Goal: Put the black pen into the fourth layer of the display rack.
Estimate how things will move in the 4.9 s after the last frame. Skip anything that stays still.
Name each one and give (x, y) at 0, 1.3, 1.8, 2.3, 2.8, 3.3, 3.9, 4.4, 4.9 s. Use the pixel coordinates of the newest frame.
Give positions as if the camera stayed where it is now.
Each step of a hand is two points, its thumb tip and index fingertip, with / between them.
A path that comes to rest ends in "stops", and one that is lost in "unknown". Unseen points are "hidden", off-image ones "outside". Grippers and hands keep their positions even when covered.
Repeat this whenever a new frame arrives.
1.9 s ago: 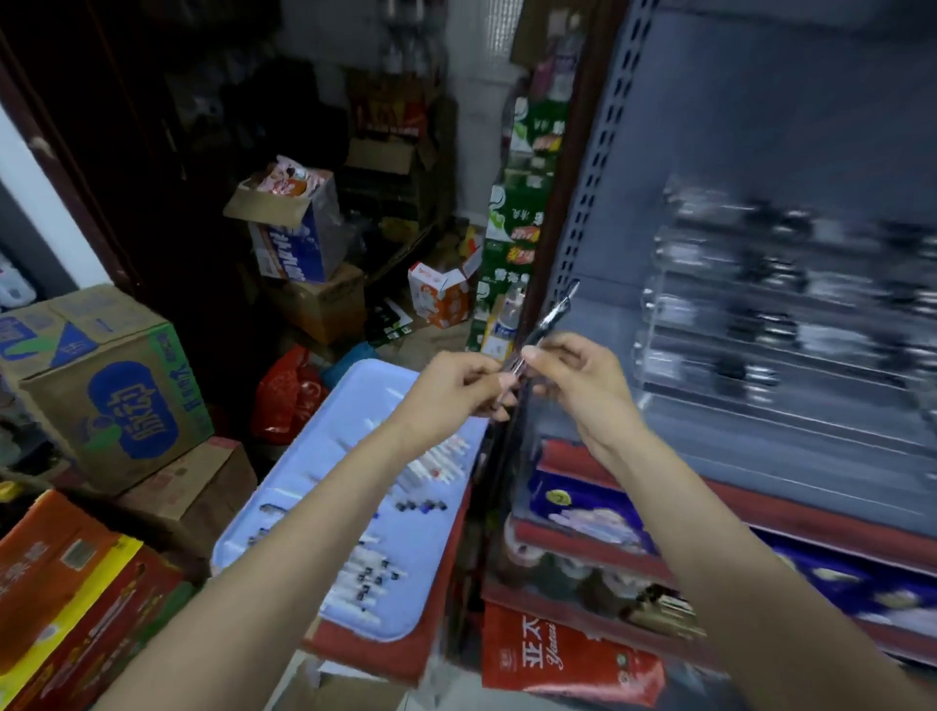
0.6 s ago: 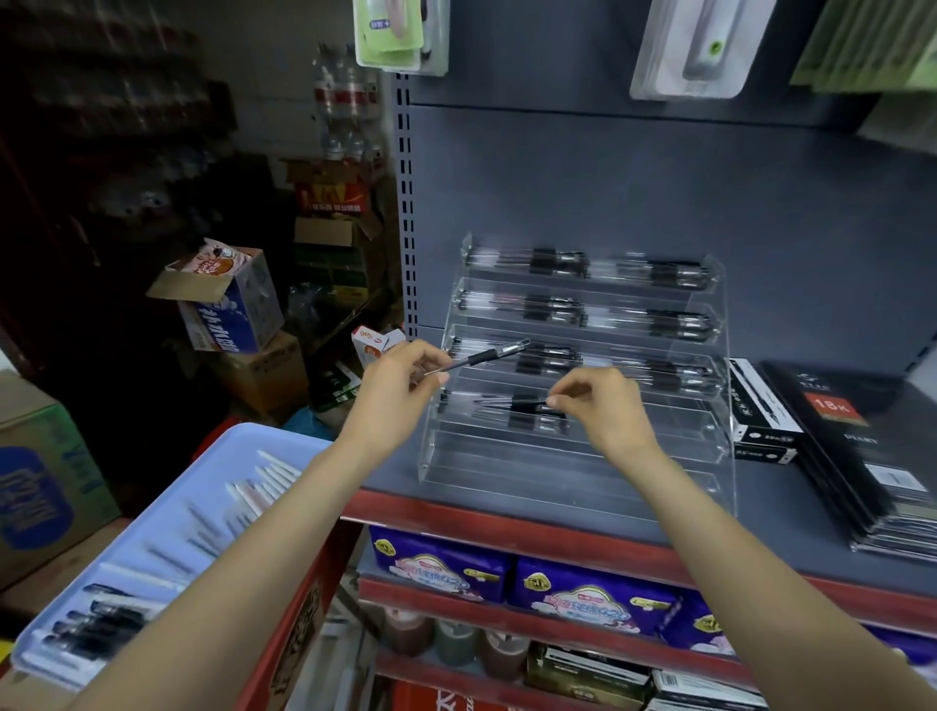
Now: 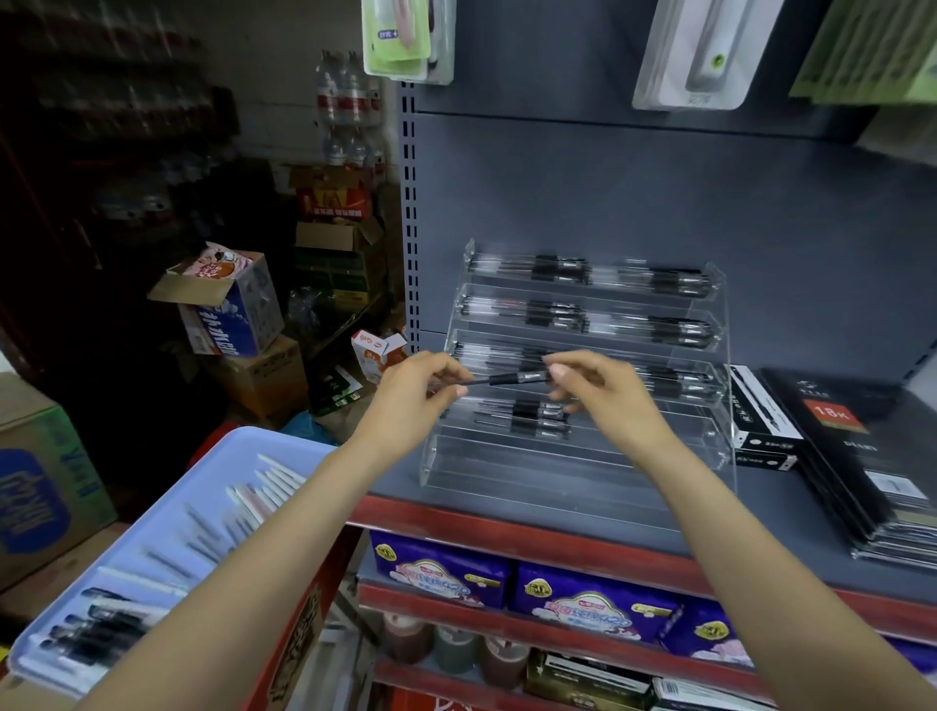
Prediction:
black gel pen: (501, 380) (522, 409) hidden hidden hidden hidden hidden hidden hidden
black gel pen: hidden hidden hidden hidden hidden outside (73, 399) (616, 392) (748, 412)
black gel pen: hidden hidden hidden hidden hidden (108, 596) (290, 396) (593, 383) (647, 395)
left hand: (464, 385)/(471, 377) (493, 402)/(494, 399) (409, 375)/(422, 366) (56, 545)/(80, 535) (64, 624)/(94, 598) (74, 605)/(91, 577) (285, 466)/(279, 480) (545, 391)/(551, 383) (599, 395)/(593, 386)
right hand: (556, 371)/(542, 365) (566, 413)/(555, 412) (476, 379)/(461, 374) (166, 528)/(162, 523) (134, 628)/(134, 618) (144, 616)/(153, 608) (284, 420)/(303, 397) (634, 397)/(641, 390) (724, 416)/(737, 391)

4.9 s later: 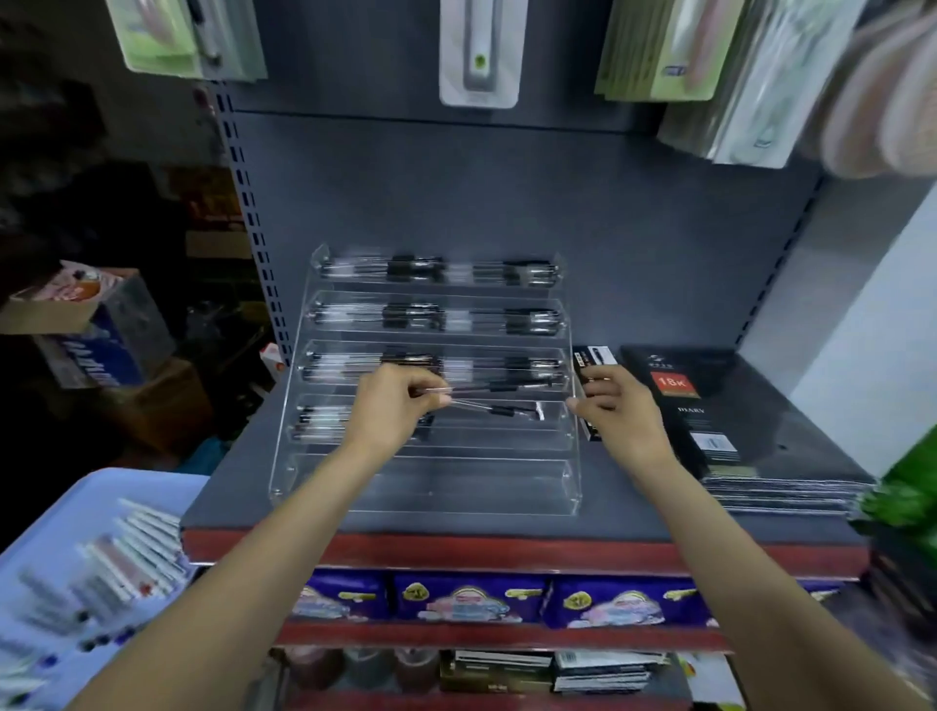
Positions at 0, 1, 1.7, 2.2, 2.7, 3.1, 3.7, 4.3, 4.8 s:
black gel pen: (492, 408) (492, 437) (492, 437) (492, 437) hidden hidden hidden hidden hidden
black gel pen: (495, 387) (506, 417) (526, 427) hidden hidden hidden hidden hidden hidden
left hand: (449, 392)/(445, 384) (461, 414)/(471, 411) (510, 425)/(519, 420) (440, 390)/(452, 382) (29, 547)/(47, 539) outside outside outside outside
right hand: (566, 399)/(579, 373) (549, 410)/(541, 407) (570, 413)/(566, 390) (512, 394)/(504, 373) (109, 537)/(99, 529) outside outside (17, 668)/(27, 662) outside

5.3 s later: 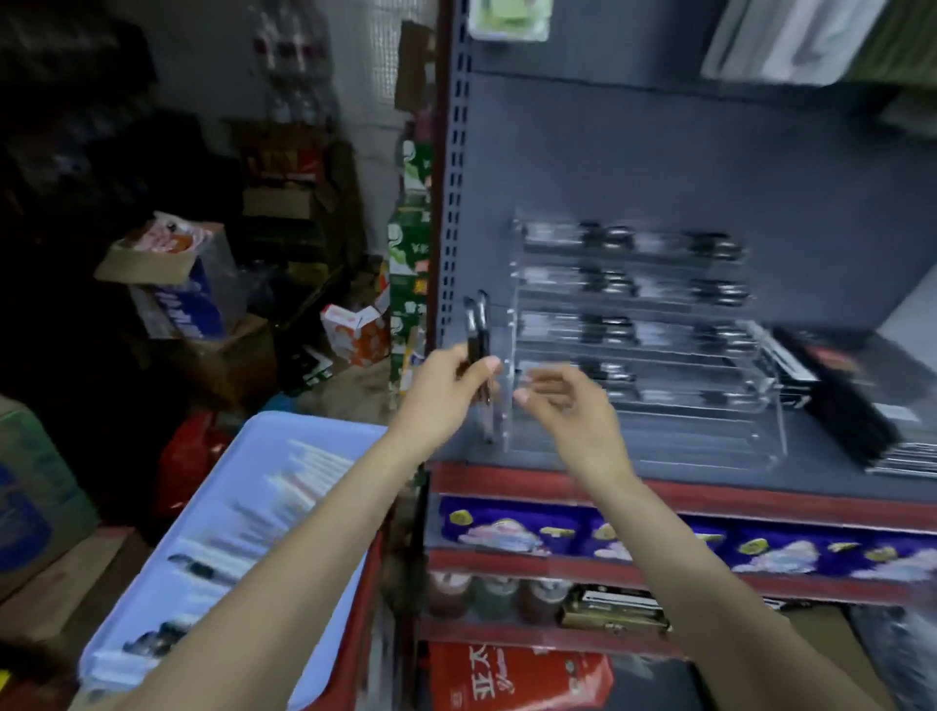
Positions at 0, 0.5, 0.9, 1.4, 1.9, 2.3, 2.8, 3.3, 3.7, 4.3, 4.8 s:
black gel pen: (486, 352) (726, 353) (718, 372) (721, 390) hidden hidden hidden hidden hidden hidden hidden
black gel pen: (473, 352) (677, 335) (665, 339) (687, 365) (746, 357) (718, 375) (720, 382) hidden hidden hidden hidden
left hand: (494, 357)/(497, 378) (697, 356)/(691, 356) (675, 364)/(679, 366) (697, 371)/(680, 378) (742, 363)/(739, 348) (692, 365)/(690, 362) (704, 372)/(690, 374) (562, 381)/(567, 372) (213, 543)/(227, 528) (166, 650)/(172, 616) (167, 632)/(164, 630)
right hand: (514, 387)/(523, 372) (775, 349)/(776, 343) (783, 356)/(783, 333) (771, 380)/(763, 352) (788, 355)/(777, 348) (767, 376)/(769, 344) (770, 382)/(766, 351) (612, 387)/(596, 376) (312, 534)/(301, 530) (228, 636)/(237, 617) (250, 615)/(242, 605)

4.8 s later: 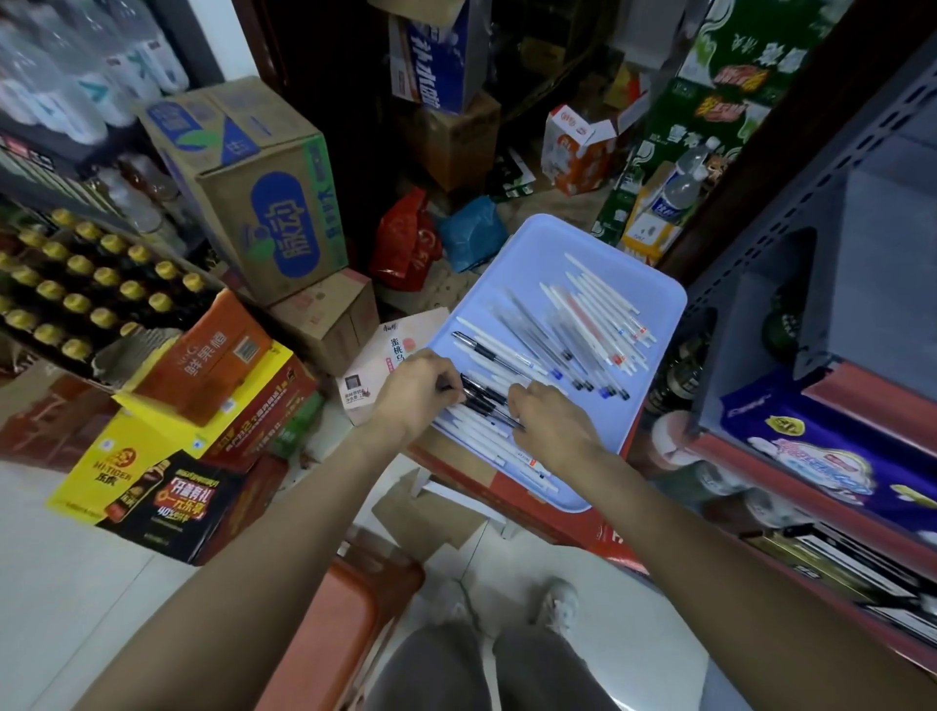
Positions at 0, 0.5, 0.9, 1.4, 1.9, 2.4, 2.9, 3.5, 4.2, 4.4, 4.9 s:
black gel pen: (490, 399) (488, 392) (497, 391) (518, 370) (594, 269) outside outside outside hidden hidden hidden
black gel pen: (480, 406) (474, 403) (482, 391) (485, 390) (580, 270) outside outside outside outside outside hidden
left hand: (458, 397)/(458, 395) (441, 387)/(445, 382) (449, 373)/(448, 361) (469, 388)/(456, 378) (575, 233)/(564, 241) outside outside outside outside outside outside
right hand: (526, 416)/(516, 403) (521, 415)/(516, 417) (528, 413)/(543, 417) (534, 407)/(531, 401) (599, 322)/(605, 317) outside outside outside outside outside outside

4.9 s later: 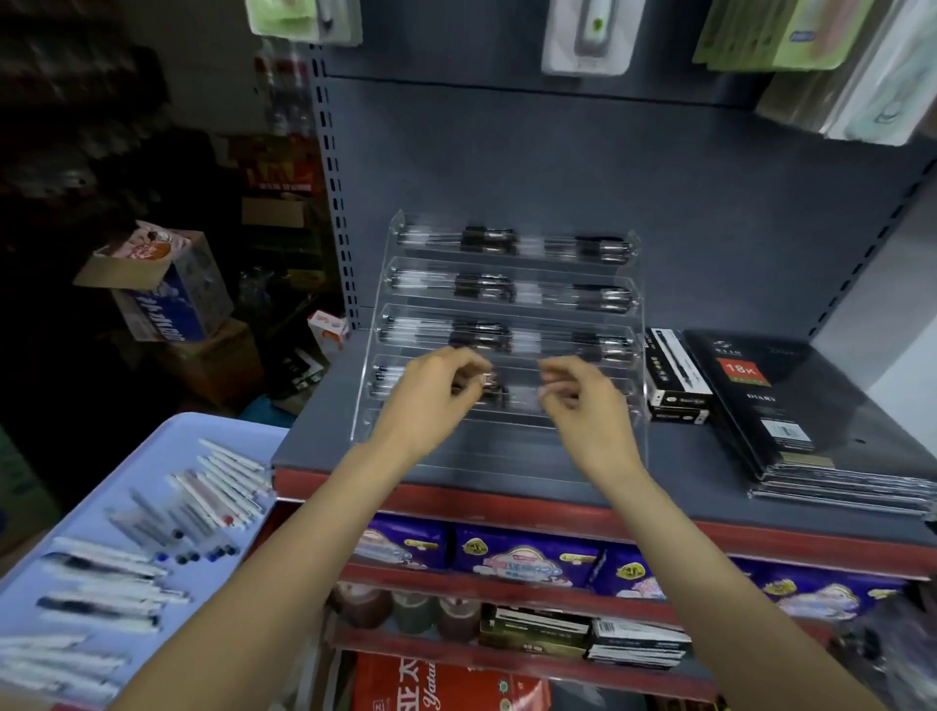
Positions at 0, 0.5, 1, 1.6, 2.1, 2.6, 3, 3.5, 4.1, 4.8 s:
black gel pen: (95, 567) (95, 567) (95, 567) (84, 562) (7, 571) outside (68, 477) (372, 387) (523, 367) (534, 385)
black gel pen: (91, 610) (91, 610) (91, 610) (91, 586) (91, 567) (74, 563) (89, 466) (441, 387) (573, 394) (580, 395)
left hand: (478, 376)/(491, 369) (64, 547)/(82, 536) (32, 606)/(60, 592) (32, 557)/(32, 566) outside outside (24, 478)/(37, 479) (387, 410)/(380, 412) (530, 380)/(533, 385) (544, 392)/(530, 401)
right hand: (543, 389)/(534, 362) (144, 528)/(143, 514) (114, 597)/(126, 586) (76, 577)/(82, 579) (113, 552)/(127, 548) (96, 548)/(96, 550) (64, 491)/(62, 485) (429, 397)/(452, 392) (642, 396)/(659, 371) (615, 400)/(626, 381)

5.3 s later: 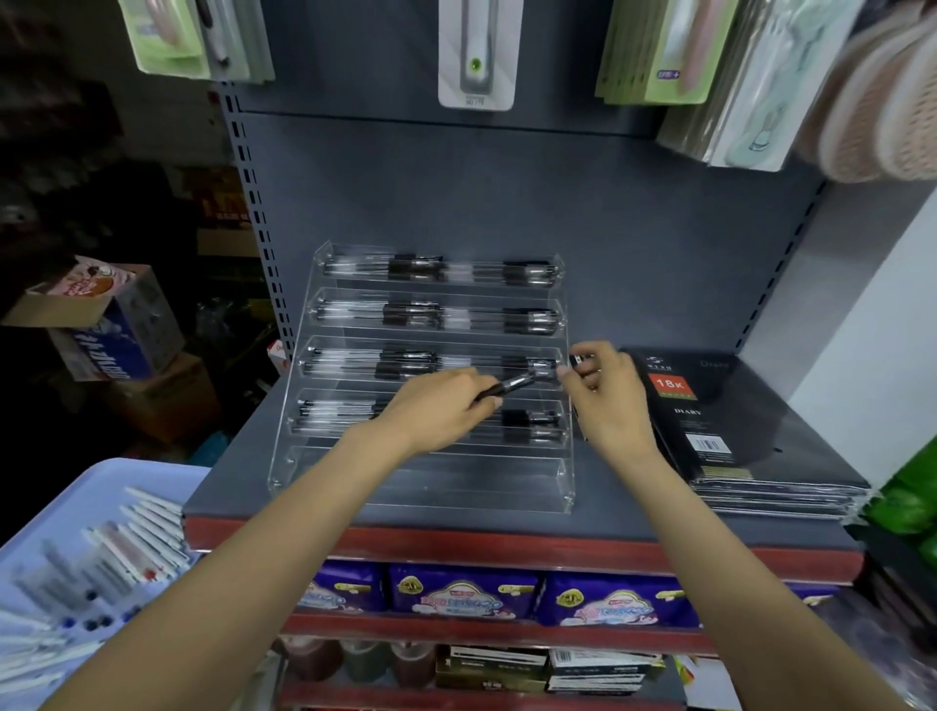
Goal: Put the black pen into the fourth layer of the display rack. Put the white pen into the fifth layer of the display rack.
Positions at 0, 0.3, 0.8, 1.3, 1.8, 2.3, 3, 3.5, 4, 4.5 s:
black gel pen: (498, 388) (514, 385) (513, 408) hidden hidden hidden hidden hidden hidden hidden
bunch of translucent white pens: hidden hidden hidden hidden hidden (38, 589) (28, 588) (37, 576) outside outside
left hand: (500, 393)/(489, 400) (493, 394)/(497, 377) (483, 396)/(487, 384) (387, 418)/(392, 402) outside/(8, 588) outside outside/(7, 601) (21, 598)/(44, 597) outside outside
right hand: (558, 365)/(565, 349) (547, 376)/(543, 375) (561, 405)/(572, 369) (424, 411)/(417, 393) (70, 589)/(75, 575) (54, 613)/(84, 586) (55, 607)/(86, 587) (60, 593)/(66, 598) outside outside/(28, 481)

